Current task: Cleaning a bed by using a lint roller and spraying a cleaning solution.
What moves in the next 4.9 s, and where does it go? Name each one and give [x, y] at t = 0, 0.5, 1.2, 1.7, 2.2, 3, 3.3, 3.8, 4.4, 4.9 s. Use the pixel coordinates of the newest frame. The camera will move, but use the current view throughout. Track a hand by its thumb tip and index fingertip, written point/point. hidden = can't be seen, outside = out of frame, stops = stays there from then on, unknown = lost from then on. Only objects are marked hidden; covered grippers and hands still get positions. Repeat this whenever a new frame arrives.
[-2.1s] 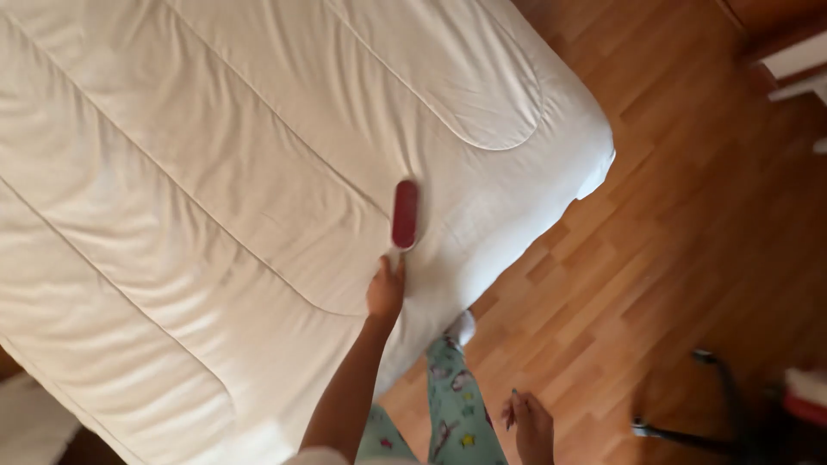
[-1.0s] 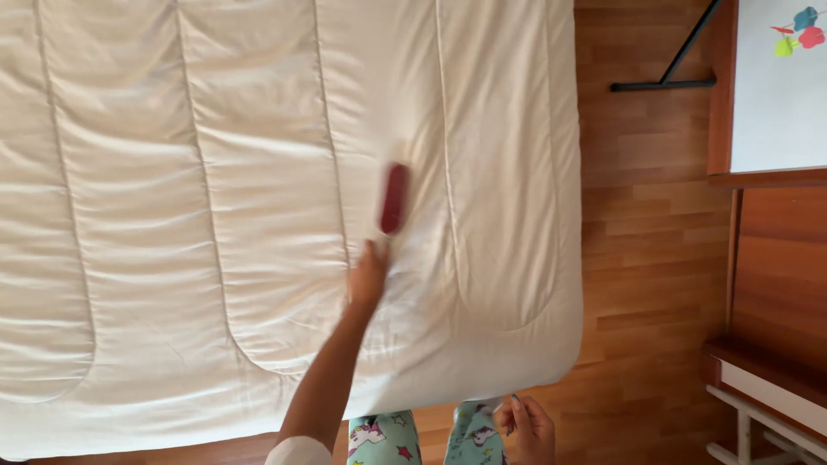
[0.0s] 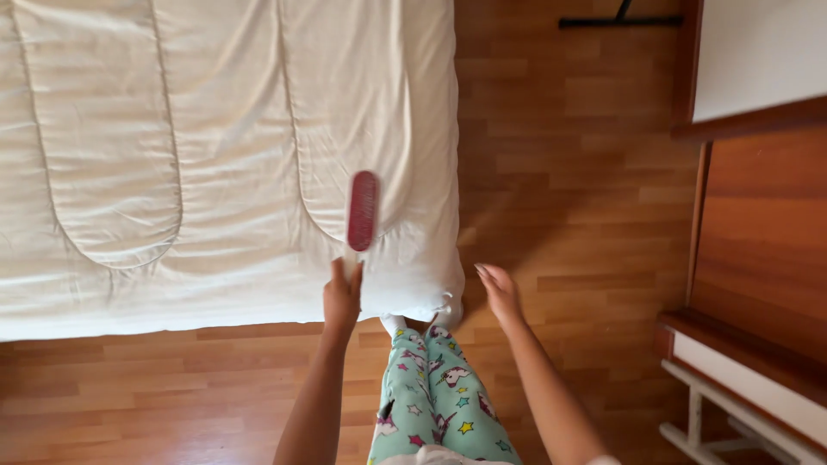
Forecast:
red and white lint brush: [359, 225] [317, 245] [406, 274] [337, 193] [350, 138] outside outside outside outside outside
white quilted comforter: [226, 161] [250, 159] outside stops
left hand: [361, 267]/[348, 264] [323, 287]/[313, 286] [381, 312]/[373, 297] [360, 226]/[351, 234] [381, 168]/[368, 176] [352, 14]/[343, 25] [290, 2]/[297, 24] outside outside outside
right hand: [483, 272]/[479, 265] [473, 265]/[475, 275] [543, 304]/[530, 317] [554, 235]/[546, 245] [568, 87]/[553, 105] outside outside outside outside outside

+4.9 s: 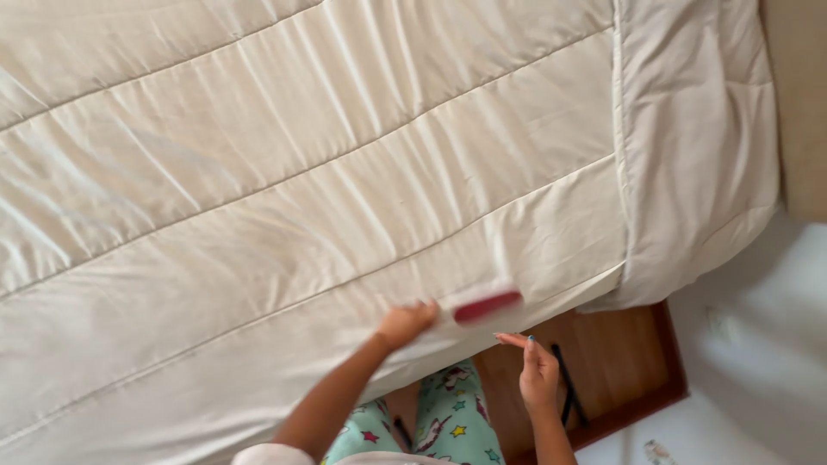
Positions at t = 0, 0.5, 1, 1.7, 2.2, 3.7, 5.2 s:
red and white lint brush: [474, 305] [553, 278] [358, 241] [255, 230] [513, 227] [519, 177] [449, 293]
white quilted comforter: [362, 187] [362, 187] [362, 187] [362, 187] [392, 169] [418, 141] [369, 182]
left hand: [426, 318]/[431, 303] [529, 306]/[514, 296] [381, 280]/[365, 278] [281, 263]/[274, 271] [495, 266]/[479, 254] [511, 212]/[497, 216] [448, 356]/[445, 334]
right hand: [530, 341]/[504, 339] [657, 331]/[624, 329] [503, 250]/[501, 238] [455, 215]/[460, 182] [604, 250]/[623, 237] [670, 213]/[660, 191] [613, 301]/[623, 268]

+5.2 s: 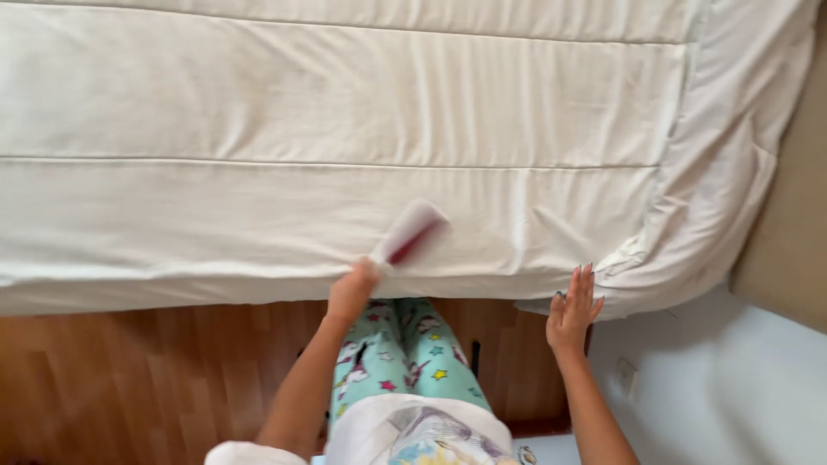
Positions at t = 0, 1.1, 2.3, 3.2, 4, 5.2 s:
red and white lint brush: [406, 243] [215, 324] outside outside outside outside
left hand: [382, 300]/[386, 280] [211, 352]/[210, 337] outside outside outside outside
right hand: [556, 294]/[577, 268] [281, 250]/[288, 216] [84, 275]/[101, 241] outside outside outside

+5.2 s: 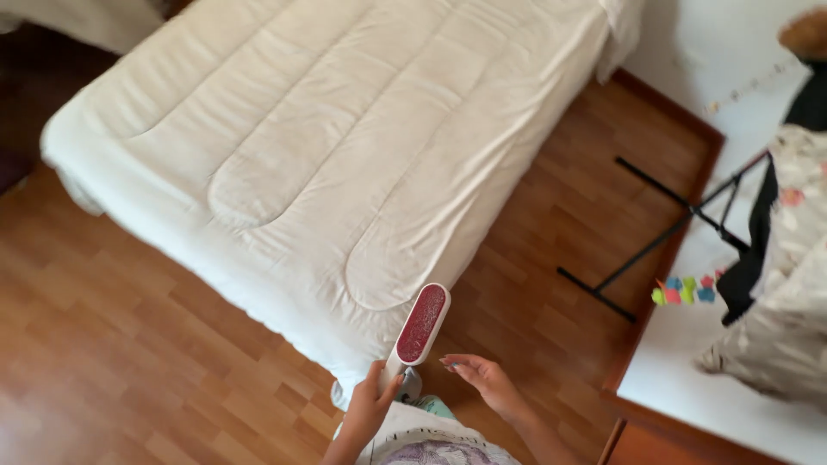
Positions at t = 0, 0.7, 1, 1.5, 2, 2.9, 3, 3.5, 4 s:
red and white lint brush: [416, 336] outside outside outside outside outside outside hidden hidden
left hand: [400, 377]/[388, 366] outside outside outside outside outside outside outside outside
right hand: [459, 367]/[447, 360] outside/[163, 463] outside outside outside outside outside outside outside

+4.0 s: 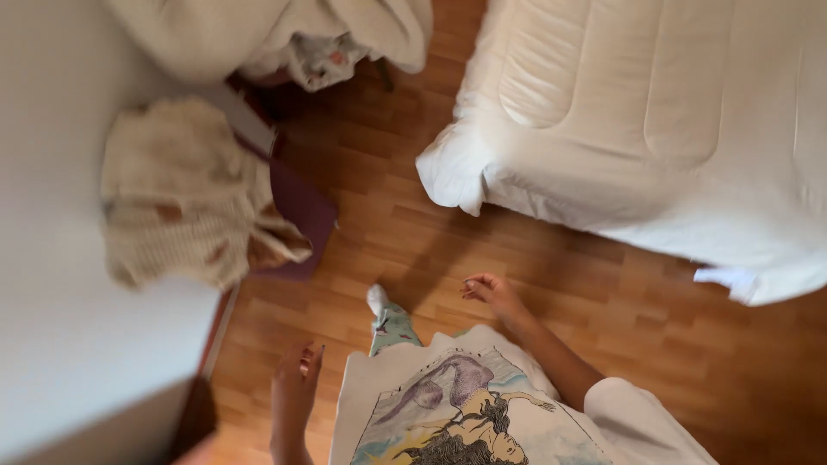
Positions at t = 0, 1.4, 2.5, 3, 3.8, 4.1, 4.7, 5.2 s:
white quilted comforter: [646, 129] [597, 40] [647, 162] [647, 162] [647, 162] [647, 162] [647, 162] outside
left hand: [319, 355]/[314, 349] [461, 99]/[452, 102] [490, 142]/[506, 140] [516, 8]/[523, 7] outside outside outside outside
right hand: [472, 282]/[465, 282] [479, 207]/[471, 207] [560, 182]/[570, 198] [526, 136]/[532, 139] outside outside outside outside

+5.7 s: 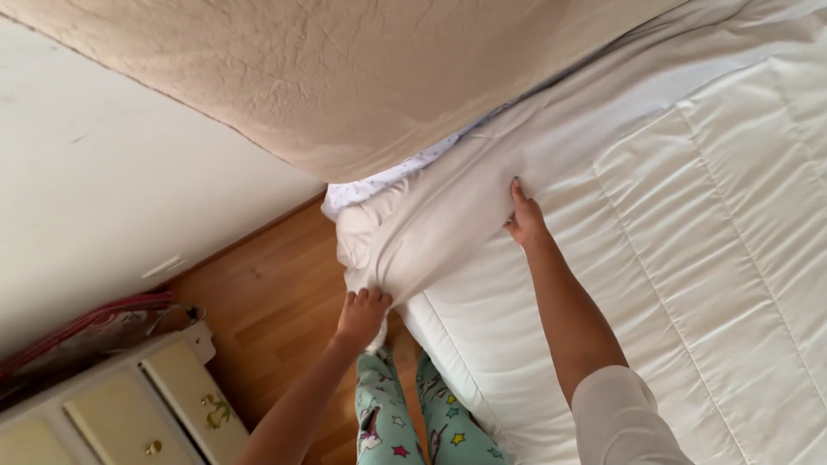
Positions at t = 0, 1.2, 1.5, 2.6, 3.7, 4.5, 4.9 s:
white quilted comforter: [659, 245] [582, 332] [597, 356] [649, 269] stops
left hand: [377, 312]/[383, 301] [357, 245]/[351, 235] [357, 240]/[349, 234] outside outside outside outside
right hand: [519, 183]/[507, 190] [440, 357]/[433, 358] [436, 351]/[434, 355] outside outside outside outside

